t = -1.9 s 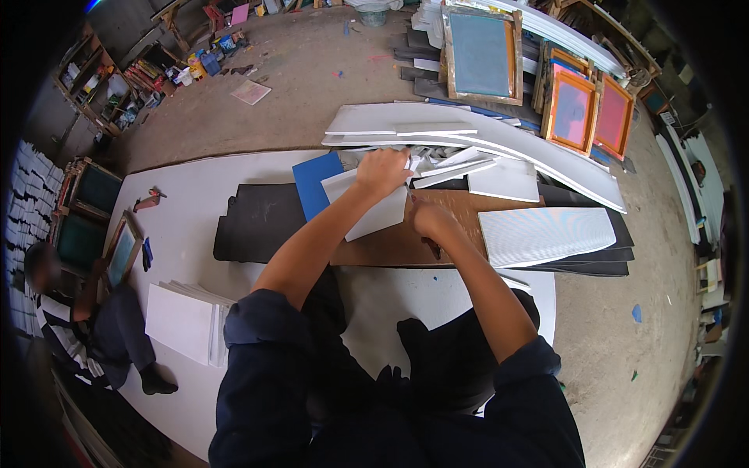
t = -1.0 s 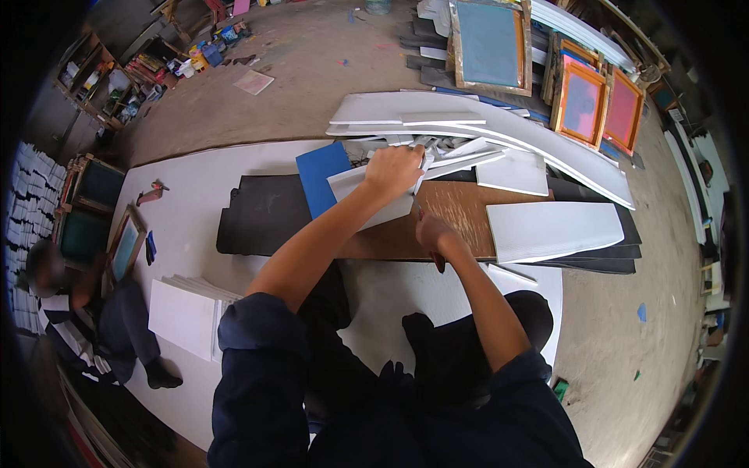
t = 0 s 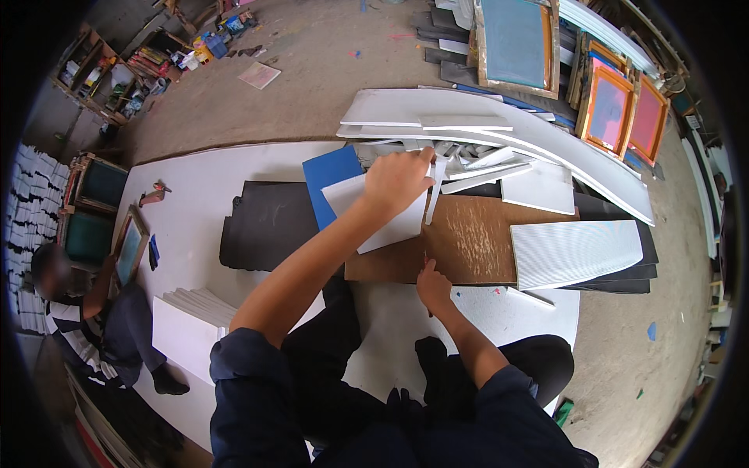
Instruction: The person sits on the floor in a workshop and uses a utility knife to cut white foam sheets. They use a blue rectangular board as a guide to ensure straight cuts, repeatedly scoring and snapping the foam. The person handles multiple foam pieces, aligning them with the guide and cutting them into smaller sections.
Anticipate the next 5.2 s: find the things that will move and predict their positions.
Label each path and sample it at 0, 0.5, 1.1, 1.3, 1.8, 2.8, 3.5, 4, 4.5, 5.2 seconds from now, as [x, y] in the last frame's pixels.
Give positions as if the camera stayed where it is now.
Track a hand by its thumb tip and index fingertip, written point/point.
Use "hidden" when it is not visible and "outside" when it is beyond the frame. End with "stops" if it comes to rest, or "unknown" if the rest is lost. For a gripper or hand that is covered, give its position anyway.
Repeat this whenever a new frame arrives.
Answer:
white rectangular foam sheet: [384, 218] [393, 204] [399, 238] [409, 211] [388, 184] [387, 206] [386, 207] [404, 218] [403, 218] [396, 187]
red utility knife: [427, 281] [483, 215] [477, 199] [494, 187] [485, 184] [456, 211] stops
thin white foam strip: [434, 193] [296, 164] [296, 161] [297, 160] hidden hidden hidden [390, 155] stops
left hand: [432, 180]/[425, 162] [391, 93]/[375, 107] [326, 90]/[324, 112] [360, 118]/[318, 94] [356, 160]/[341, 160] [357, 189]/[362, 194] [358, 190]/[365, 192] [415, 246]/[397, 208] [407, 284]/[416, 228] [394, 216]/[395, 179]
right hand: [421, 271]/[430, 269] [472, 206]/[477, 211] [459, 232]/[465, 184] [469, 220]/[480, 181] [478, 182]/[483, 180] [415, 208]/[402, 214] [423, 217]/[413, 234] [437, 216]/[429, 221] [443, 222]/[443, 218] [470, 224]/[470, 210]

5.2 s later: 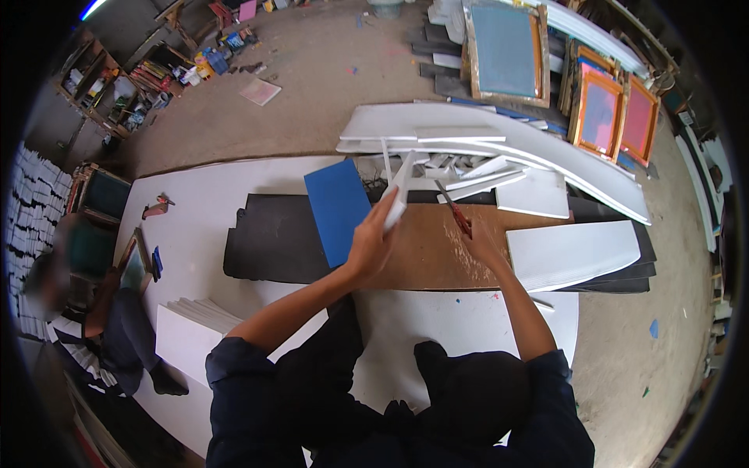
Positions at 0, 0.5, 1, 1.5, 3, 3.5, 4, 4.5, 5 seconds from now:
white rectangular foam sheet: [399, 197] [334, 123] [320, 133] [332, 155] [381, 187] [429, 214] [425, 230] [429, 241] [429, 250]
red utility knife: [458, 214] [417, 156] [401, 195] [404, 183] [448, 175] [501, 231] [481, 252] stops
left hand: [397, 224]/[398, 189] [334, 172]/[313, 126] [328, 201]/[321, 152] [342, 207]/[350, 161] [390, 222]/[422, 193] [442, 252]/[462, 235] [439, 259]/[433, 232] [426, 246]/[409, 224] [447, 248]/[442, 222]
right hand: [471, 232]/[470, 219] [443, 192]/[453, 187] [420, 215]/[433, 207] [418, 199]/[429, 199] [456, 164]/[447, 188] [496, 230]/[488, 230] [480, 251]/[478, 253] [473, 262]/[482, 235] [474, 262]/[481, 239]

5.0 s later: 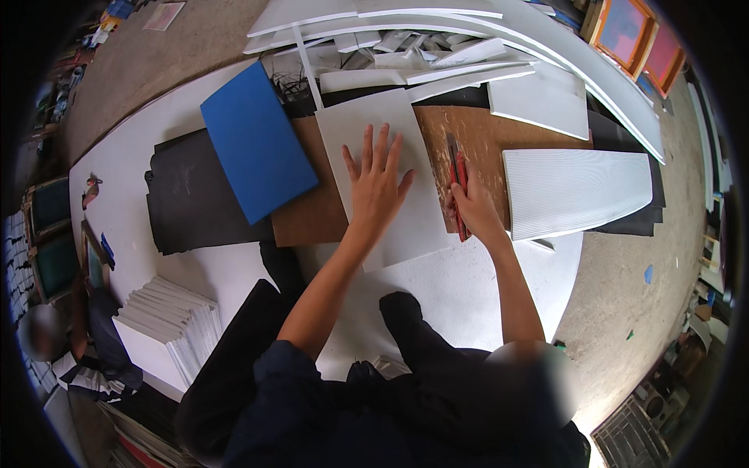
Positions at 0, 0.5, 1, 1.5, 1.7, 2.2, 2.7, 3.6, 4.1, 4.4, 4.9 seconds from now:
white rectangular foam sheet: [382, 179] [382, 178] [383, 179] [383, 178] [379, 163] hidden hidden [387, 162] stops
red utility knife: [458, 184] [454, 193] [444, 179] [440, 174] [438, 158] [440, 155] [440, 155] [449, 145] [456, 159] [452, 158] [455, 167]
left hand: [408, 173]/[398, 136] [415, 173]/[404, 134] [415, 174]/[417, 137] [417, 169]/[418, 134] [418, 153]/[416, 119] unknown
right hand: [450, 195]/[461, 156] [458, 201]/[468, 159] [454, 199]/[455, 168] [449, 197]/[452, 161] [450, 189]/[453, 153] [450, 179]/[451, 144] [449, 178]/[452, 142] [446, 138]/[447, 136] [442, 144]/[447, 140] [429, 149]/[440, 145] [442, 151]/[446, 145]

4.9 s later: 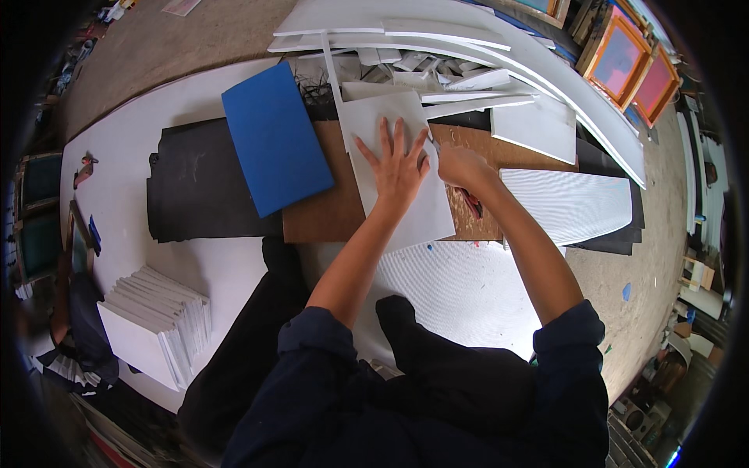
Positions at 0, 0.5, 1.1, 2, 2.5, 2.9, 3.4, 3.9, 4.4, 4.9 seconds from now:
red utility knife: [458, 181] [461, 191] [470, 220] [461, 201] [455, 186] [454, 181] [456, 185] [463, 209] [466, 225] [473, 246]
right hand: [448, 166]/[451, 161] [450, 174]/[453, 174] [452, 191]/[459, 189] [448, 176]/[458, 176] [443, 165]/[454, 164] [439, 161]/[447, 159] [446, 169]/[449, 168] [452, 187]/[455, 186] [451, 198]/[458, 197] [460, 218]/[465, 215]

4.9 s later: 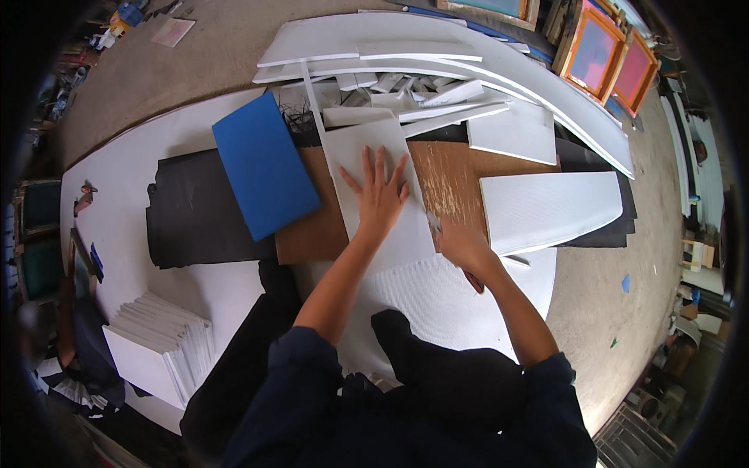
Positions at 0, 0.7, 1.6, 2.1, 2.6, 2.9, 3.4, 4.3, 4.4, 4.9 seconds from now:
white rectangular foam sheet: [378, 197] [377, 219] stops
red utility knife: [458, 255] [434, 206] [431, 204] [429, 191] [436, 215] [439, 230] [451, 232] [430, 196] [429, 194] [431, 203]
left hand: [405, 185]/[406, 156] [407, 215]/[406, 169] [410, 217]/[405, 168] [404, 211]/[405, 165] stops
right hand: [442, 229]/[447, 226] [422, 188]/[430, 186] [419, 182]/[426, 182] [420, 181]/[421, 179] [423, 196]/[428, 194] [426, 208]/[432, 207] [433, 208]/[440, 203] [418, 174]/[426, 172] [417, 173]/[425, 171] [420, 183]/[424, 181]

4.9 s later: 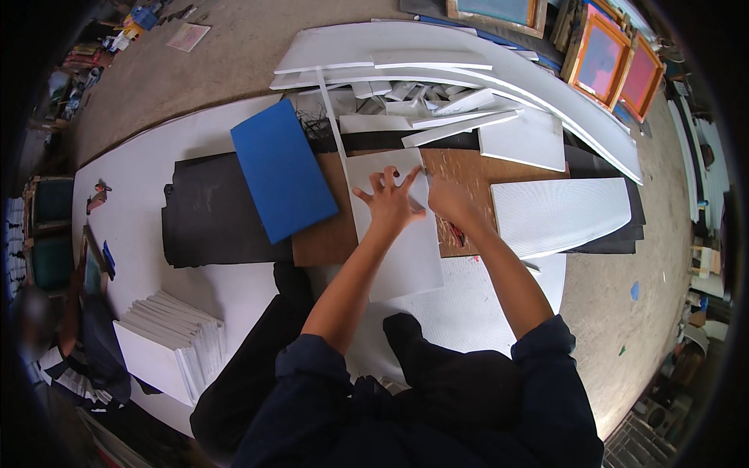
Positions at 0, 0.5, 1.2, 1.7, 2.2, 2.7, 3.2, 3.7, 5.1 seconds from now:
white rectangular foam sheet: [394, 223] [394, 224] [394, 224] [395, 224] [392, 224] [392, 224] [393, 222] [392, 221] [332, 150]
red utility knife: [446, 211] [447, 211] [447, 210] [445, 203] [450, 233] [455, 279] [476, 263] [444, 225] [514, 127]
left hand: [417, 219]/[419, 172] [418, 220]/[420, 171] [419, 220]/[420, 171] [418, 220]/[420, 172] [417, 219]/[417, 171] [418, 217]/[414, 169] [427, 240]/[412, 192] [429, 259]/[404, 218] [211, 98]/[253, 90]
right hand: [435, 191]/[440, 189] [434, 191]/[444, 189] [433, 189]/[444, 187] [435, 192]/[435, 189] [440, 221]/[442, 221] [447, 260]/[449, 254] [465, 238]/[471, 233] [431, 228]/[443, 213] [462, 129]/[486, 96]

